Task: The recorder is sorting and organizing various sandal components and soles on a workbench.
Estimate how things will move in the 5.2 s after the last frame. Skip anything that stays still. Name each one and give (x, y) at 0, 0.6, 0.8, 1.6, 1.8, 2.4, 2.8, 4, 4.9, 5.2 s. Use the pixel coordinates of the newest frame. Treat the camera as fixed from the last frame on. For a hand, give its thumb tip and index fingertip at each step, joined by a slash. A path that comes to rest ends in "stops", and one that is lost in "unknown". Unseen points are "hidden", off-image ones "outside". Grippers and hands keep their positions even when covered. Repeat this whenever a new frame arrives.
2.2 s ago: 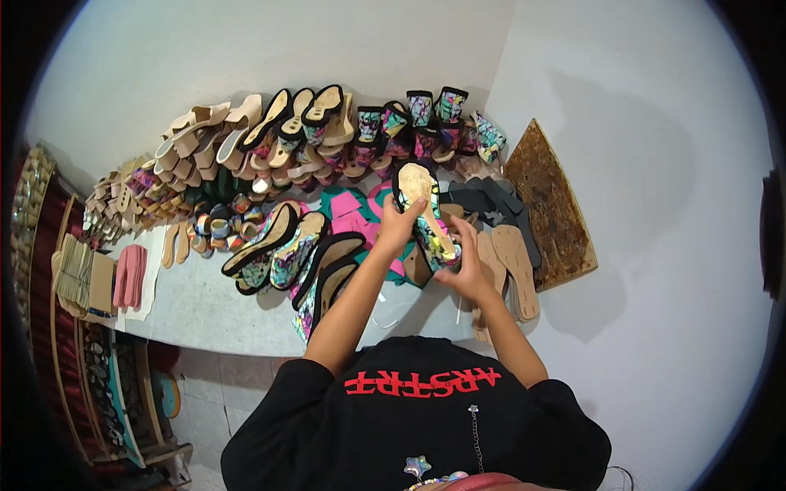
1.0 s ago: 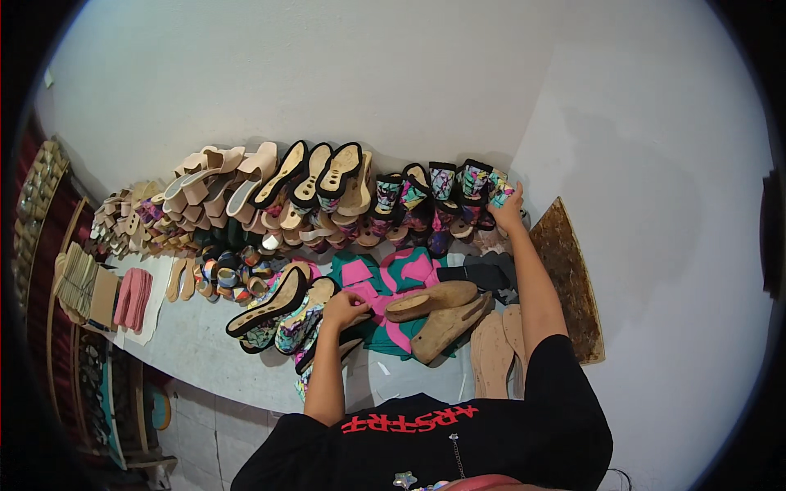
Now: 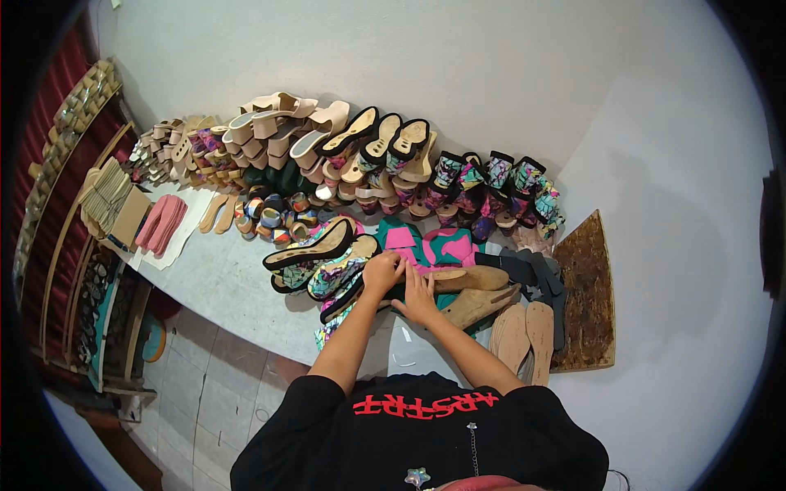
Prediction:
multicolor wedge sole with black trim: (329, 334) (329, 334) (329, 334) (329, 334) (329, 334) (371, 318) (383, 308) (437, 305) (465, 138) (472, 141)
multicolor wedge sole with black trim: (346, 298) (373, 294) (374, 293) (359, 276) (351, 249) (377, 254) (374, 265) (406, 284) (399, 263) (407, 260)
left hand: (405, 260)/(398, 260) (377, 315)/(377, 276) (376, 309)/(378, 276) (378, 300)/(378, 266) (380, 279)/(372, 249) (396, 279)/(382, 258) (393, 280)/(390, 258) (413, 298)/(405, 269) (404, 278)/(392, 254) (404, 279)/(396, 260)
right hand: (392, 304)/(408, 263) (396, 301)/(408, 275) (395, 303)/(412, 279) (390, 288)/(413, 262) (390, 278)/(422, 255) (376, 320)/(415, 292) (394, 317)/(414, 301) (443, 316)/(448, 305) (487, 142)/(460, 144) (470, 143)/(461, 159)

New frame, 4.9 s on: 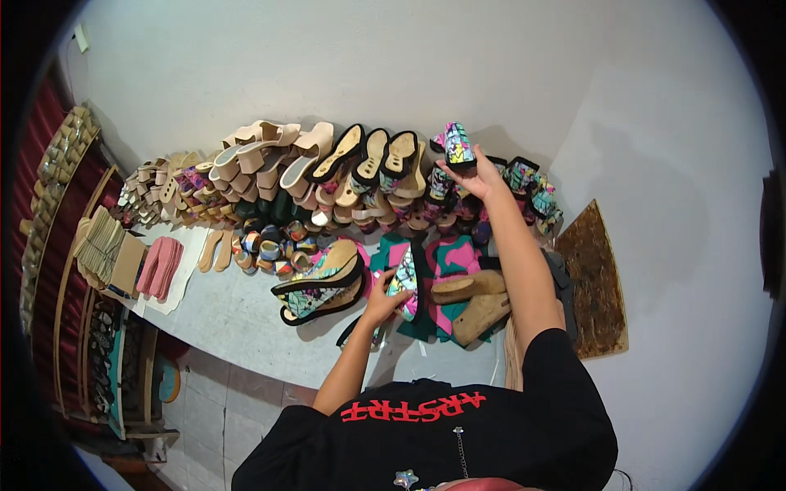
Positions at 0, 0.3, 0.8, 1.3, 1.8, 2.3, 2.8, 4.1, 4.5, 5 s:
multicolor wedge sole with black trim: (456, 146) (462, 147) (457, 142) (449, 137) (438, 141) (442, 145) (442, 145) (440, 143) (447, 146) (448, 146)
multicolor wedge sole with black trim: (408, 282) (415, 280) (414, 282) (409, 281) (404, 275) (403, 279) (430, 278) (476, 148) stops
left hand: (412, 293)/(397, 270) (413, 294)/(402, 275) (411, 300)/(403, 278) (406, 300)/(398, 277) (401, 293)/(394, 273) (401, 286)/(394, 272) (427, 290)/(415, 280) (436, 173)/(450, 146) (447, 182)/(456, 146) (452, 190)/(456, 148)
right hand: (477, 145)/(450, 151) (460, 148)/(453, 165) (442, 144)/(464, 129) (429, 150)/(439, 133) (426, 167)/(433, 138) (418, 228)/(429, 202) (421, 316)/(442, 282) (471, 151)/(491, 154) (466, 154)/(480, 139) (467, 148)/(483, 139)

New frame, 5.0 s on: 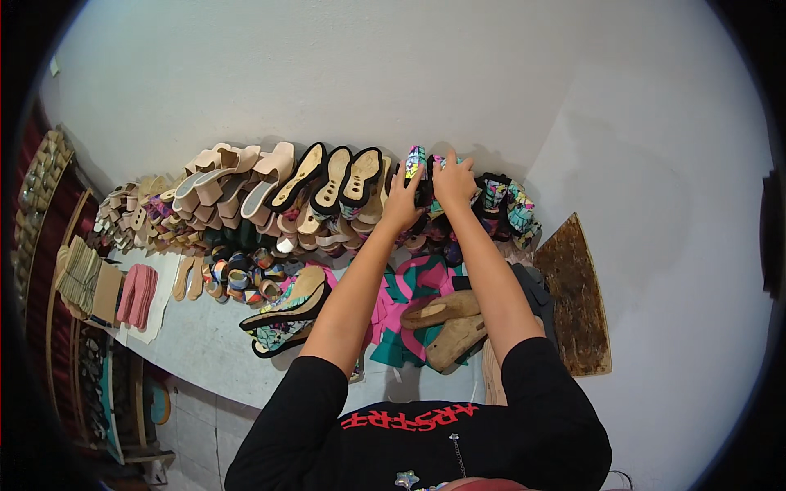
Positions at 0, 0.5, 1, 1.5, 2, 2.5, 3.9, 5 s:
multicolor wedge sole with black trim: (281, 325) (281, 325) (297, 325) (291, 306) (384, 287) (498, 235) (480, 155) (478, 167)
left hand: (421, 212)/(423, 167) (346, 310)/(344, 300) (323, 351)/(315, 330) (287, 334)/(265, 306) (366, 306)/(367, 300) (446, 265)/(441, 240) (452, 203)/(456, 172) (479, 230)/(490, 210)
right hand: (436, 166)/(453, 155) (428, 213)/(457, 187) (378, 339)/(384, 311) (382, 342)/(384, 316) (369, 329)/(395, 293) (499, 241)/(515, 233) (469, 155)/(490, 144) (511, 229)/(537, 230)

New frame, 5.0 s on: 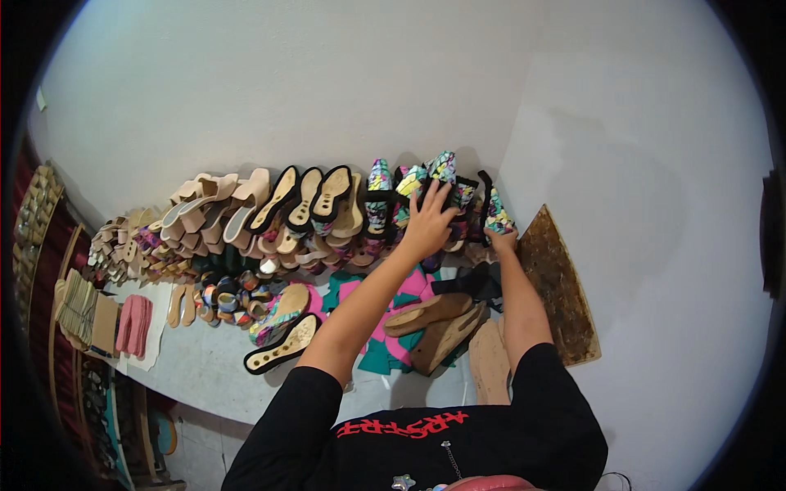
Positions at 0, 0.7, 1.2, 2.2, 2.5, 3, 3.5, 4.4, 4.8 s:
multicolor wedge sole with black trim: (495, 211) (486, 195) (489, 200) (485, 201) (485, 199) (485, 201) (480, 206) stops
multicolor wedge sole with black trim: (331, 345) (331, 345) (331, 345) (331, 345) (331, 345) (331, 345) (331, 345) (337, 346) (400, 296)
multicolor wedge sole with black trim: (281, 345) (281, 345) (281, 345) (281, 345) (281, 345) (281, 345) (281, 345) (290, 346) (341, 327)
left hand: (448, 232)/(456, 211) (467, 243)/(477, 223) (475, 235)/(480, 216) (474, 243)/(474, 228) (473, 247)/(473, 233) (466, 247)/(466, 239) (335, 279)/(331, 270) (304, 357)/(296, 347) (337, 320)/(332, 314)
right hand: (485, 229)/(513, 226) (480, 206)/(495, 188) (490, 215)/(502, 192) (479, 212)/(492, 191) (477, 207)/(499, 192) (473, 219)/(497, 199) (437, 265)/(453, 247) (336, 356)/(345, 363) (419, 312)/(411, 309)

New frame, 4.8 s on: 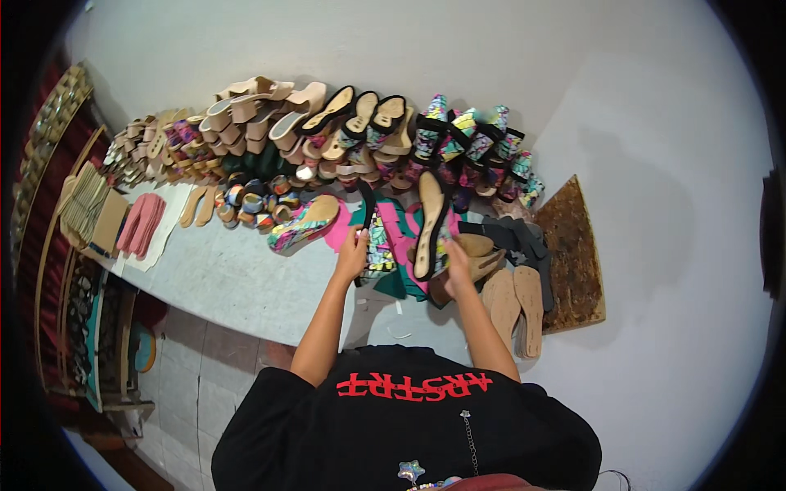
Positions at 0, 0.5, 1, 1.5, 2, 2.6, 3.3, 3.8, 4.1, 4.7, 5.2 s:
multicolor wedge sole with black trim: (431, 227) (554, 156) (521, 118) stops
multicolor wedge sole with black trim: (373, 239) (447, 241) (451, 239) (453, 236) (515, 216) (542, 144) (536, 147) stops
multicolor wedge sole without trim: (303, 223) (303, 223) (303, 223) (303, 223) (303, 223) (303, 223) (303, 223) (303, 223) (313, 226) (450, 190) (558, 199)
left hand: (369, 233)/(365, 228) (455, 250)/(441, 234) (454, 242)/(444, 234) (454, 236)/(449, 234) (510, 208)/(509, 207) (525, 167)/(530, 141) (473, 184)/(472, 161) (301, 240)/(286, 223) (303, 254)/(292, 240) (458, 254)/(452, 229) (510, 247)/(516, 233)
right hand: (449, 243)/(441, 239) (559, 159)/(571, 160) (511, 113)/(532, 108) (528, 113)/(544, 117) (514, 226)/(527, 211) (546, 136)/(558, 139) (538, 134)/(544, 134) (421, 201)/(431, 188) (376, 249)/(379, 233) (444, 241)/(475, 214) (561, 207)/(570, 206)

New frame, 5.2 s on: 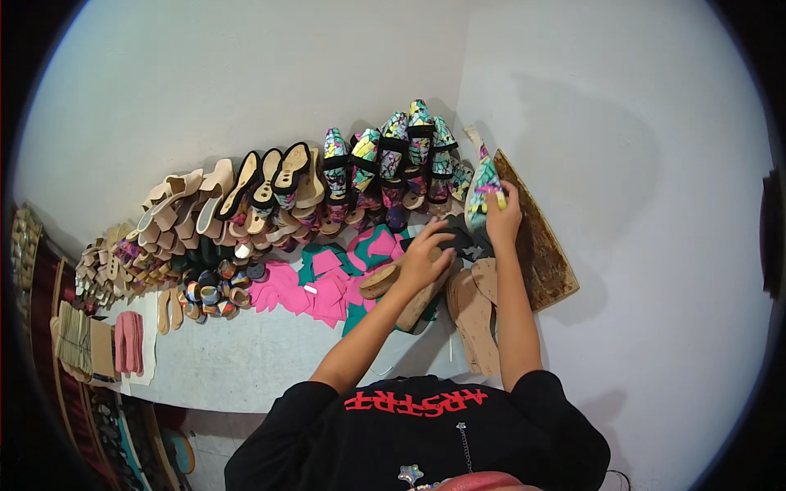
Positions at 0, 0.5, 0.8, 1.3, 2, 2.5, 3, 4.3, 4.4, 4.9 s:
multicolor wedge sole without trim: (484, 184) (469, 151) (465, 149) (467, 156) (473, 162) stops
wooden shoe last: (387, 279) (387, 279) (387, 279) (387, 279) (398, 261) (400, 272) (367, 279) (349, 286) stops
wooden shoe last: (424, 298) (424, 298) (424, 298) (424, 298) (424, 298) (420, 294) (419, 307) (372, 303) stops
left hand: (450, 254)/(451, 238) (421, 290)/(415, 270) (427, 299)/(419, 273) (433, 303)/(419, 273) (425, 307)/(409, 275) (393, 286)/(385, 268) (366, 292)/(358, 273) (360, 354)/(358, 352) (372, 357)/(368, 355) (445, 369)/(447, 366)
right hand: (489, 192)/(501, 186) (475, 141)/(486, 143) (468, 145)/(486, 142) (455, 172)/(479, 148) (444, 260)/(458, 246) (407, 300)/(423, 308) (418, 308)/(424, 310) (381, 373)/(386, 369) (383, 378)/(387, 372) (467, 372)/(476, 366)

